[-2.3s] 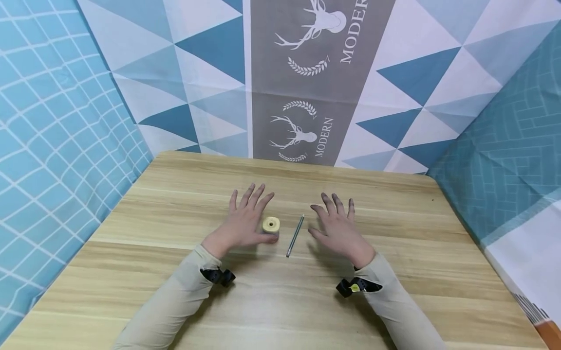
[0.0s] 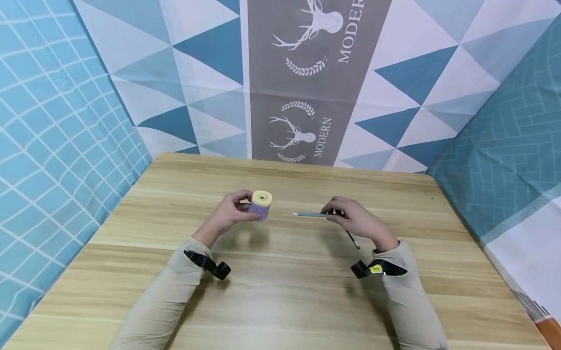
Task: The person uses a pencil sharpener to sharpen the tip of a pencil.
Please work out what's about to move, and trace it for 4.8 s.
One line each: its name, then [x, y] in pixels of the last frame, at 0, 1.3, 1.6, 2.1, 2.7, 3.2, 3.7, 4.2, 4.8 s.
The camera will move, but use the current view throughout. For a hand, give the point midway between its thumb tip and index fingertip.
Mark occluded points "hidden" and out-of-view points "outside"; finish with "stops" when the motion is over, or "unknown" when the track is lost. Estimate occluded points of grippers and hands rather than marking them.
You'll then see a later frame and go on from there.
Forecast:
purple pencil sharpener with yellow lid: [260, 204] [275, 220] [273, 218] [272, 220] stops
green pencil: [317, 215] [300, 220] [297, 221] stops
left hand: [254, 211] [272, 215] stops
right hand: [320, 216] [295, 224] [290, 224] [289, 225] [290, 223] [290, 224] [293, 226] [294, 222] [290, 230]

